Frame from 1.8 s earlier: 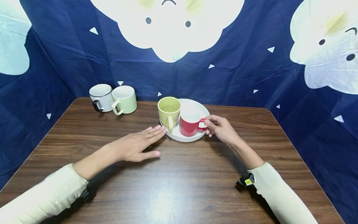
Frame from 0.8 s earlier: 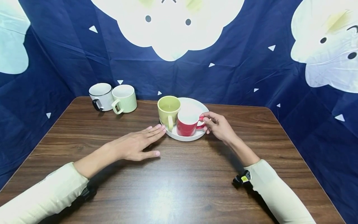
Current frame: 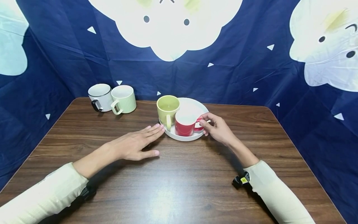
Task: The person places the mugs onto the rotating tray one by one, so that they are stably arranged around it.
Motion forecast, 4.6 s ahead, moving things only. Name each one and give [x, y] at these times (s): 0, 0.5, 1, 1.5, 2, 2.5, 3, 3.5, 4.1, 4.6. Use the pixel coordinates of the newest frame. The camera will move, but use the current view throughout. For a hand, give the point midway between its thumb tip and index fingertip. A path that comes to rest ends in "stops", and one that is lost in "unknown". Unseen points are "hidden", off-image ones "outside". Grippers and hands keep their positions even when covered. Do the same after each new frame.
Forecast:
right hand: [195, 122] [194, 123] [198, 120] [206, 118] [204, 124] [203, 128] [205, 124] [204, 125] [203, 131] [203, 134]

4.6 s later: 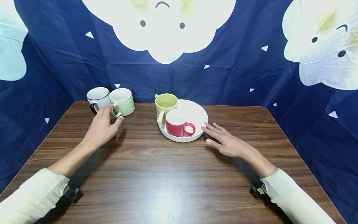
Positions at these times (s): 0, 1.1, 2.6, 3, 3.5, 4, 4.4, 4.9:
olive yellow mug: [166, 107] [167, 105] hidden [169, 102] stops

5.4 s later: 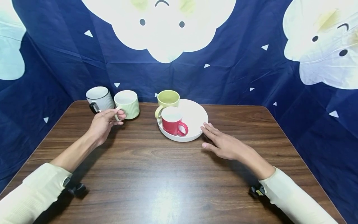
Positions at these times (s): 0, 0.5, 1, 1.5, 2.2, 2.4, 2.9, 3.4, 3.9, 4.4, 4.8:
red mug: [172, 121] [170, 120] [168, 118] [168, 116] [167, 113] [167, 113] [167, 110] [168, 109] [170, 107] stops
pale green ribbed mug: [127, 105] [127, 105] [127, 108] [128, 110] [128, 112] [128, 112] [129, 114] [130, 115] [131, 114] stops
olive yellow mug: [168, 102] [170, 101] [173, 100] [174, 100] [179, 100] [180, 100] [182, 100] [183, 100] [188, 100] [190, 101] [190, 101]
left hand: [115, 111] [114, 112] [113, 115] [113, 118] [113, 120] [112, 121] [113, 123] stops
right hand: [197, 136] [195, 139] [192, 140] [197, 134] [192, 140] [189, 142] [191, 138] [195, 136] [190, 140] [188, 141] [193, 136]

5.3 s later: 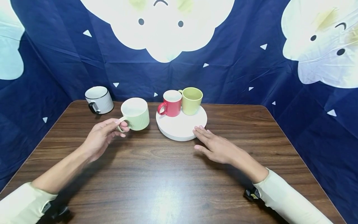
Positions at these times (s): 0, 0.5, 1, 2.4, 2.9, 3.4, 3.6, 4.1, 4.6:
red mug: [172, 104] [174, 103] [174, 103] [175, 103] [177, 102] [178, 102] stops
pale green ribbed mug: [135, 114] [139, 112] [145, 111] [158, 111] [163, 111] [168, 110] stops
left hand: [117, 124] [121, 122] [128, 120] [141, 120] [148, 119] [153, 118] stops

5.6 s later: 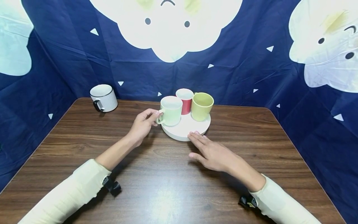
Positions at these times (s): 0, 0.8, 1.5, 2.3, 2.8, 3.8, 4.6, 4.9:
left hand: [155, 114] [164, 122] [163, 123] [144, 118] [126, 115] [97, 108] [94, 109] [92, 109]
right hand: [184, 145] [184, 146] [186, 145] [197, 133] [201, 133] [198, 137] stops

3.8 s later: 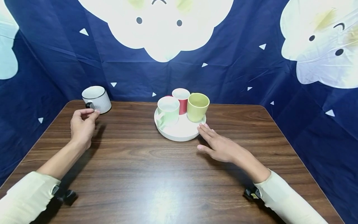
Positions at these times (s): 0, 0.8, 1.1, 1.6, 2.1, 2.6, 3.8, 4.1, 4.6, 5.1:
white mug with black rim and handle: [97, 100] [97, 100] [97, 100] [97, 100] [97, 100] [97, 100] [97, 101] [98, 103] [100, 105] [102, 106]

